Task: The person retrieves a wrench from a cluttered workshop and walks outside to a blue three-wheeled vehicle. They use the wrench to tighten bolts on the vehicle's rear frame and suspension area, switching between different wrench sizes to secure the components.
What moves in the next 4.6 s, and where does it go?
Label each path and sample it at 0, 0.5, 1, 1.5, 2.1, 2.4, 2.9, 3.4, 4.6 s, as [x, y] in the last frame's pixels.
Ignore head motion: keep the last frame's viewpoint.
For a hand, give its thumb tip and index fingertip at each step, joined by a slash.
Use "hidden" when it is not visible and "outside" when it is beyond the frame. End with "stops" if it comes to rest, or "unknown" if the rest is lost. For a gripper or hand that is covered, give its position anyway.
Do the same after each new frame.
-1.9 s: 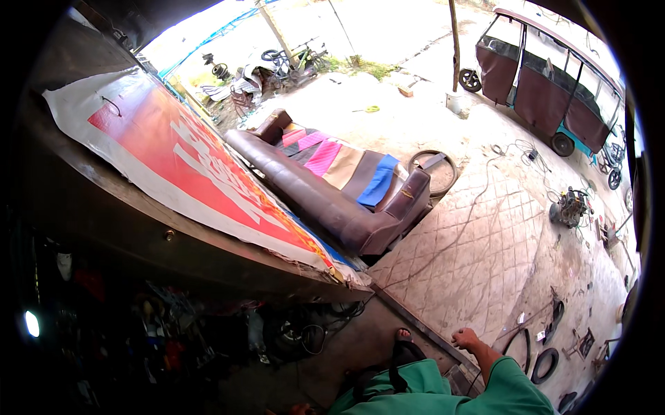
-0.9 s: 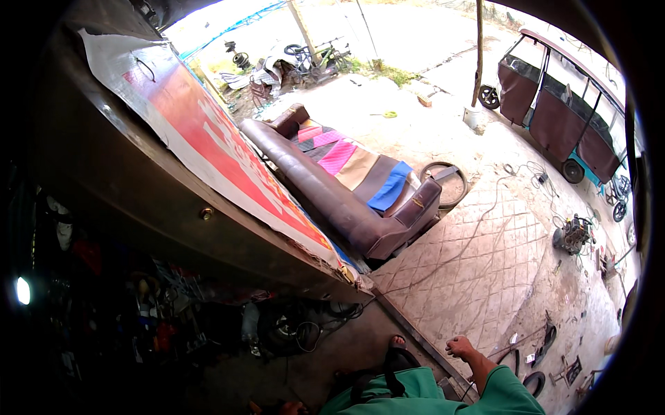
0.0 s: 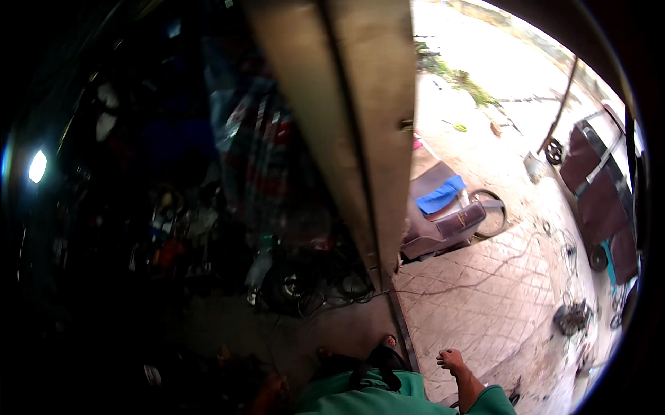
curved black cable with metal ends: hidden hidden hidden hidden hidden [224, 380] [224, 380] [232, 381] [251, 380]
left hand: [279, 380]/[282, 384] [291, 401]/[295, 406] [268, 412]/[271, 414] outside [276, 407]/[280, 407] [260, 387]/[264, 388] [253, 364]/[256, 365] [254, 361]/[259, 360] [278, 364]/[282, 366]
right hand: [437, 351]/[436, 353] [430, 333]/[431, 333] [321, 326]/[323, 326] [255, 310]/[257, 311] [229, 349]/[232, 350] [249, 365]/[254, 367] stops

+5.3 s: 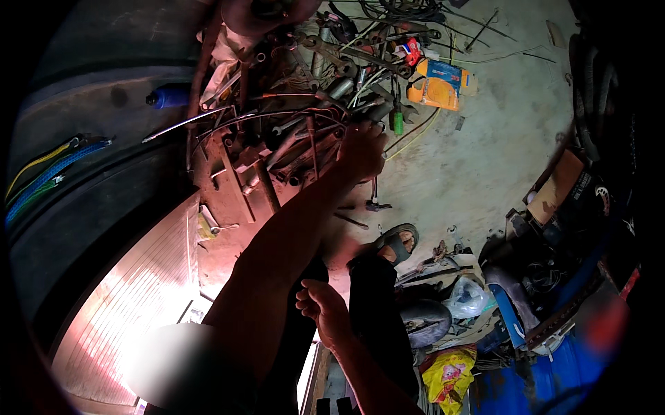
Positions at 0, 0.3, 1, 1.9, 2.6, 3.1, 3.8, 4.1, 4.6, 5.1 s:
dark double-ended ring wrench: hidden hidden hidden hidden hidden [325, 190] [347, 239] [345, 239] [354, 272] [345, 276]
large rusty combination wrench: [369, 58] [369, 58] [369, 58] [391, 100] [395, 131] [368, 144] stops
curved black cable with metal ends: [306, 111] [291, 108] [292, 114] stops
left hand: [382, 160]/[382, 147] [361, 186]/[358, 175] [374, 127]/[360, 102] [382, 127]/[376, 110] [382, 162]/[373, 159] [331, 194]/[329, 195] [330, 233]/[337, 222] [314, 236]/[321, 223] [297, 175]/[288, 159] [285, 136]/[279, 129]
right hand: [314, 289]/[304, 284] [312, 288]/[303, 283] [315, 288]/[302, 284] [313, 290]/[303, 284] [319, 283]/[307, 279] [344, 264]/[336, 259] [378, 254]/[374, 254] [383, 251]/[371, 246] [375, 258]/[366, 252] [358, 264]/[348, 259]

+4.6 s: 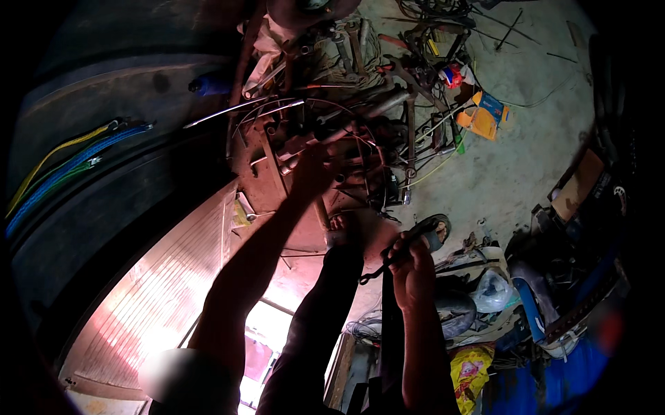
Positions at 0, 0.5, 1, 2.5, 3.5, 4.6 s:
silver open-end wrench: hidden hidden [342, 179] [289, 315] [329, 386] hidden
dark double-ended ring wrench: [395, 255] [387, 258] [387, 247] hidden hidden [192, 384]
left hand: [339, 162]/[331, 147] [325, 125]/[318, 118] [322, 198]/[330, 202] [297, 331]/[300, 326] [341, 393]/[343, 391] [290, 401]/[292, 401]
right hand: [415, 242]/[406, 236] [400, 247]/[390, 242] [392, 241]/[387, 234] [386, 303]/[385, 302] [280, 402]/[295, 404] [196, 387]/[196, 384]

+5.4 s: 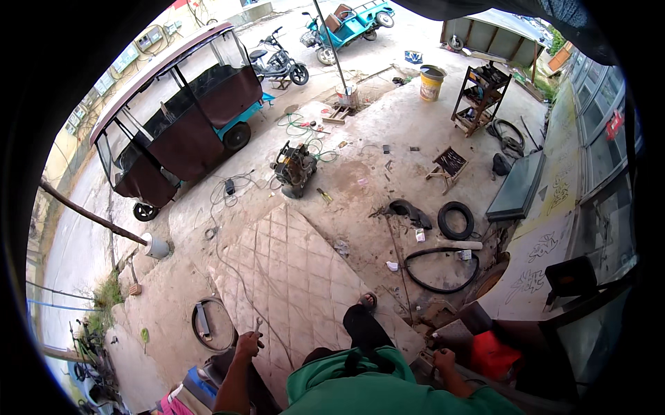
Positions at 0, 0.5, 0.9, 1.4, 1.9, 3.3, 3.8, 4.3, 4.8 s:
silver open-end wrench: [258, 327] [283, 307] [271, 221] [313, 182] [331, 119] [358, 57] [369, 71] [357, 54] [367, 48]
dark double-ended ring wrench: [435, 358] [418, 236] [408, 219] [413, 175] [424, 153] hidden [414, 57] [407, 57] [399, 37]
left hand: [254, 332]/[259, 337] [283, 315]/[286, 314] [271, 221]/[274, 226] [313, 186]/[315, 187] [328, 121]/[328, 123] [359, 57]/[358, 59] [368, 70]/[367, 71] [359, 54]/[359, 54] [368, 48]/[368, 48]
right hand: [436, 351]/[435, 353] [419, 235]/[420, 238] [405, 217]/[406, 218] [413, 172]/[414, 175] [419, 153]/[419, 154] [421, 71]/[422, 73] [413, 57]/[413, 58] [406, 57]/[406, 57] [398, 37]/[398, 37]

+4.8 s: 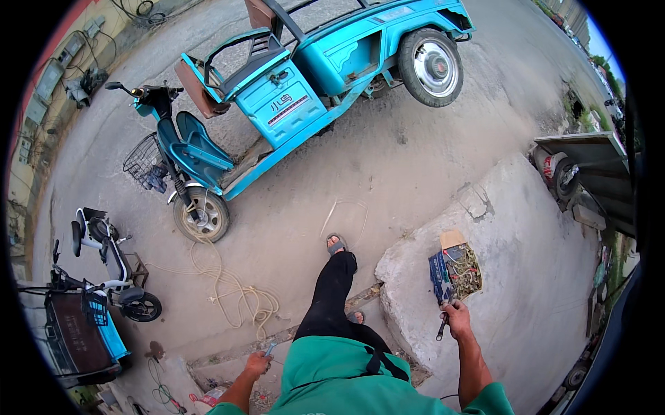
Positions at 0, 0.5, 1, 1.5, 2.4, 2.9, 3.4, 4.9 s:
silver open-end wrench: [269, 351] [289, 215] [344, 172] [359, 134] [361, 118] [355, 93] [344, 82] [351, 89]
dark double-ended ring wrench: [445, 317] [450, 244] [412, 162] [368, 133] [365, 115] [363, 115] [363, 114] [376, 83]
left hand: [272, 357]/[270, 361] [291, 224]/[289, 229] [345, 176]/[344, 183] [358, 139]/[356, 144] [360, 122]/[360, 126] [352, 100]/[351, 96] [342, 89]/[339, 86] [349, 93]/[347, 91]
right hand: [444, 306]/[444, 306] [447, 232]/[446, 234] [406, 159]/[406, 161] [365, 130]/[365, 132] [361, 111]/[360, 113] [360, 112]/[358, 112] [361, 112]/[357, 112] [372, 80]/[368, 81]

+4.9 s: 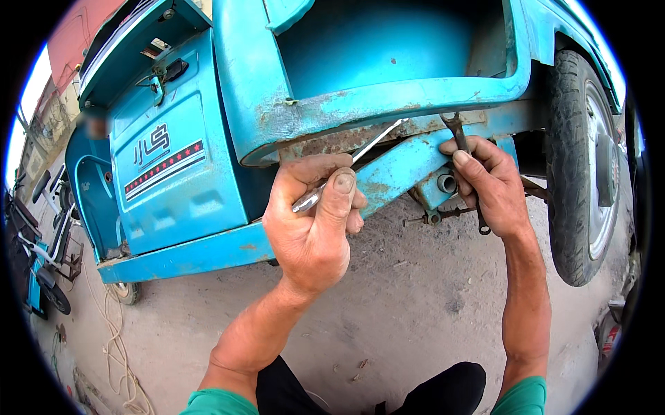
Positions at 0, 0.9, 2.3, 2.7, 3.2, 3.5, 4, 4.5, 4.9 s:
silver open-end wrench: [359, 156] [305, 180] outside outside outside outside outside [352, 63] [346, 64]
dark double-ended ring wrench: [469, 171] [404, 224] [395, 208] [439, 237] [421, 156] [420, 139] [453, 126] [442, 126] [455, 132]
left hand: [341, 176]/[338, 164] [283, 200]/[299, 174] outside outside outside outside outside [325, 70]/[331, 53] [325, 65]/[330, 56]
right hand: [456, 155]/[444, 157] [407, 188]/[386, 186] [413, 139]/[383, 154] [434, 178]/[411, 183] [438, 175]/[436, 159] [455, 163]/[467, 156] [444, 159]/[478, 158] [432, 152]/[464, 145] [449, 163]/[467, 154]

